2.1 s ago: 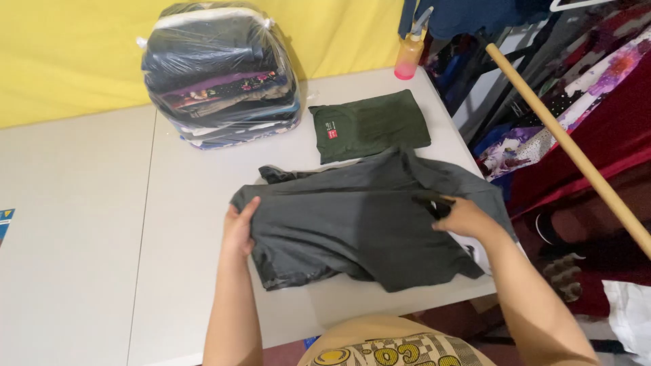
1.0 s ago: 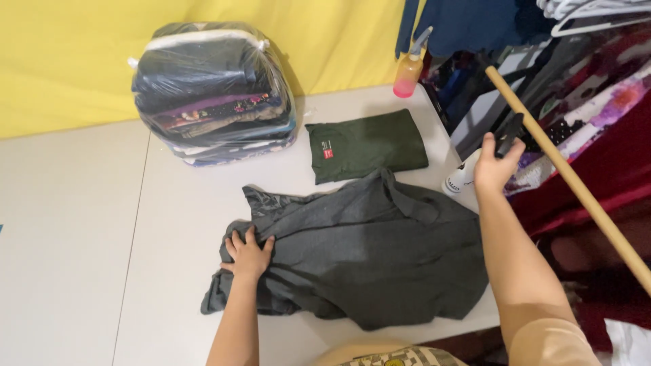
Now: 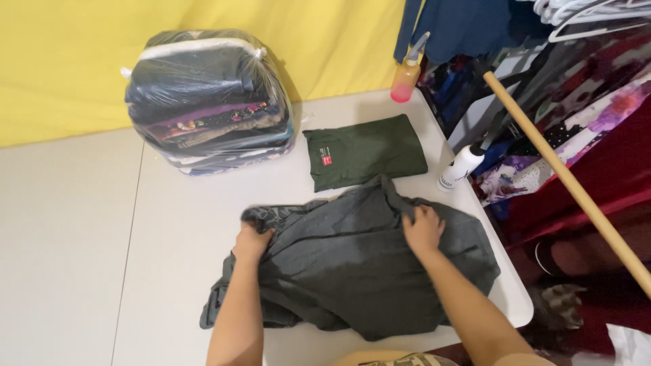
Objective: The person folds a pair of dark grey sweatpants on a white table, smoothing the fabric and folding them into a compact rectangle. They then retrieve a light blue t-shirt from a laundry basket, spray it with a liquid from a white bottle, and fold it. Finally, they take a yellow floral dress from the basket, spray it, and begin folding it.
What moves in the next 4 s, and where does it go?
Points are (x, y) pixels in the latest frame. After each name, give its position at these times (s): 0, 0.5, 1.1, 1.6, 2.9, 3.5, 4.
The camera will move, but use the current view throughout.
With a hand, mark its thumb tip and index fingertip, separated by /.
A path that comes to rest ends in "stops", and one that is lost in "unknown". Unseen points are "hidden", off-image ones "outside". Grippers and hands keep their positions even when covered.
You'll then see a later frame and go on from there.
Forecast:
dark grey shirt with camouflage sleeves: (351, 262) (355, 259) (362, 280) (363, 290) (322, 187) (352, 260) (357, 249)
left hand: (273, 232)/(252, 226) (172, 210)/(179, 208) (159, 277)/(164, 273) (230, 328)/(227, 306) outside/(9, 167) (193, 317)/(195, 308) (217, 270)/(205, 258)
right hand: (403, 217)/(414, 211) (549, 194)/(551, 187) (593, 226)/(576, 213) (496, 274)/(500, 270) outside (543, 293)/(560, 304) (517, 249)/(522, 253)

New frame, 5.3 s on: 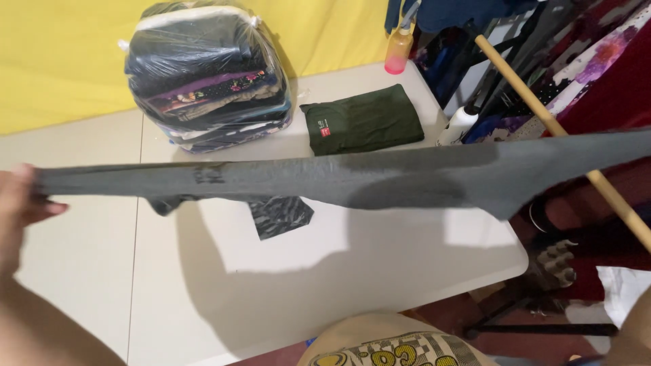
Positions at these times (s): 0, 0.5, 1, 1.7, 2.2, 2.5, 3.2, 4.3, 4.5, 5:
dark grey shirt with camouflage sleeves: (336, 181) (351, 173) (351, 116) (351, 192) (359, 216) (358, 219) (365, 213) (368, 210) (372, 213) (375, 213)
left hand: (14, 167)/(41, 184) (91, 100)/(116, 105) (79, 100)/(88, 104) (167, 228)/(163, 227) (193, 285)/(191, 282) (193, 298)/(191, 295) (248, 243)/(229, 235) (234, 244)/(242, 229) (249, 225)/(237, 220) (239, 218)/(245, 208)

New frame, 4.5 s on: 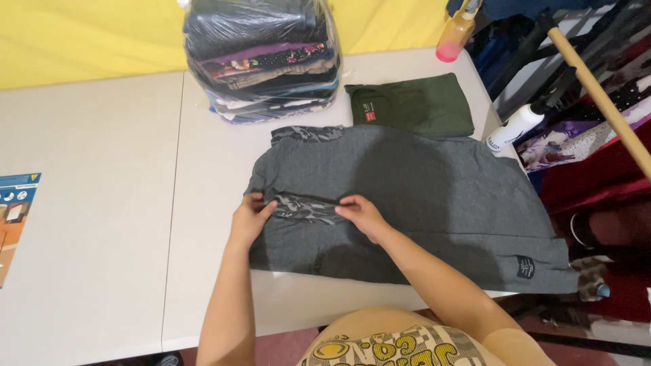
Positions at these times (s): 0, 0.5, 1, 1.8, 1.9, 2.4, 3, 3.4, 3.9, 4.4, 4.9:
left hand: (275, 205)/(262, 199) (267, 198)/(274, 189) (269, 204)/(272, 182) (264, 203)/(263, 202) (266, 227)/(263, 212) (271, 245)/(276, 246) (245, 262)/(236, 255) (228, 264)/(222, 252) (318, 248)/(303, 221) (313, 232)/(295, 220) (336, 220)/(332, 211)
right hand: (336, 210)/(341, 201) (328, 203)/(334, 210) (335, 233)/(331, 231) (345, 212)/(346, 213) (343, 233)/(343, 236) (345, 246)/(340, 243) (353, 255)/(344, 245) (373, 257)/(361, 239) (436, 248)/(439, 222) (517, 223)/(522, 217) (540, 246)/(548, 238)

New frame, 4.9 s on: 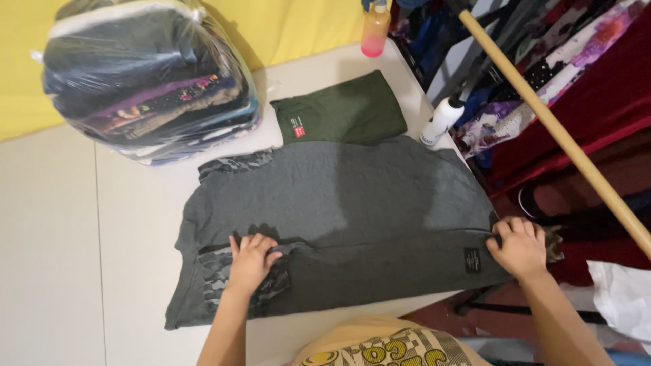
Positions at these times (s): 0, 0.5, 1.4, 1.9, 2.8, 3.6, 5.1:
dark grey shirt with camouflage sleeves: (341, 232) (340, 228) (333, 233) (342, 232) (339, 259) (350, 263) (354, 261)
left hand: (279, 256)/(274, 247) (271, 252)/(265, 243) (226, 187)/(198, 179) (214, 165)/(212, 178) (178, 270)/(181, 256) (181, 264)/(171, 259) (279, 299)/(274, 273)
right hand: (491, 241)/(499, 231) (504, 229)/(513, 227) (428, 167)/(438, 150) (449, 183)/(453, 173) (498, 251)/(495, 234) (535, 239)/(525, 238) (497, 239)/(515, 214)

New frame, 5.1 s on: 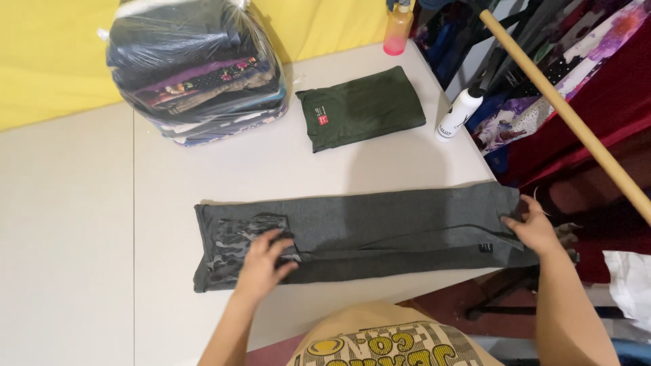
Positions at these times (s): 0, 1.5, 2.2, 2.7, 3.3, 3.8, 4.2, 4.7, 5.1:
dark grey shirt with camouflage sleeves: (366, 236) (361, 232) (358, 231) (359, 230) (360, 228) (359, 230) (359, 231) (350, 238) (353, 238)
left hand: (294, 264)/(291, 240) (221, 252)/(215, 254) (204, 227)/(210, 220) (218, 238)/(207, 228) (264, 262)/(264, 257) (266, 270)/(267, 262) (266, 272)/(267, 266) (292, 240)/(282, 219) (293, 239)/(280, 216)
right hand: (506, 222)/(525, 199) (284, 250)/(291, 239) (291, 235)/(293, 223) (293, 247)/(297, 228) (336, 258)/(325, 247) (490, 252)/(491, 229) (520, 254)/(513, 240) (481, 197)/(486, 186) (497, 217)/(524, 225)

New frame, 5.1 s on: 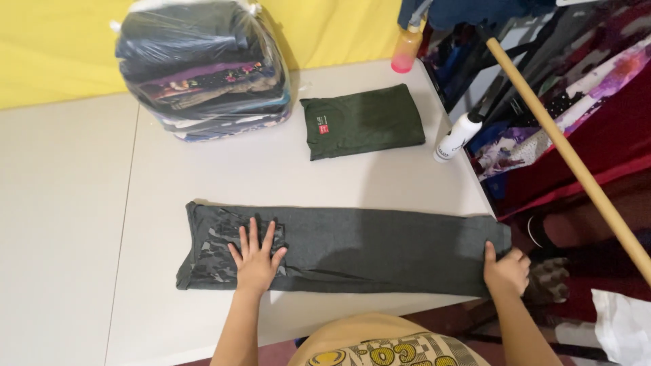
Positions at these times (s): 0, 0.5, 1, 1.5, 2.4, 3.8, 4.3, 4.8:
dark grey shirt with camouflage sleeves: (344, 250) (373, 235) (349, 246) (324, 239) (316, 244) (317, 243) (310, 244) (310, 244)
left hand: (284, 247)/(273, 223) (304, 244)/(291, 219) (320, 228)/(341, 220) (311, 249)/(311, 231) (247, 261)/(240, 231) (261, 208)/(249, 204) (351, 257)/(353, 241) (374, 290)/(385, 268)
right hand: (488, 242)/(514, 251) (528, 213)/(548, 223) (444, 202)/(456, 181) (339, 257)/(331, 243) (389, 235)/(394, 222) (373, 236)/(379, 217) (391, 215)/(401, 204) (378, 201)/(379, 197)

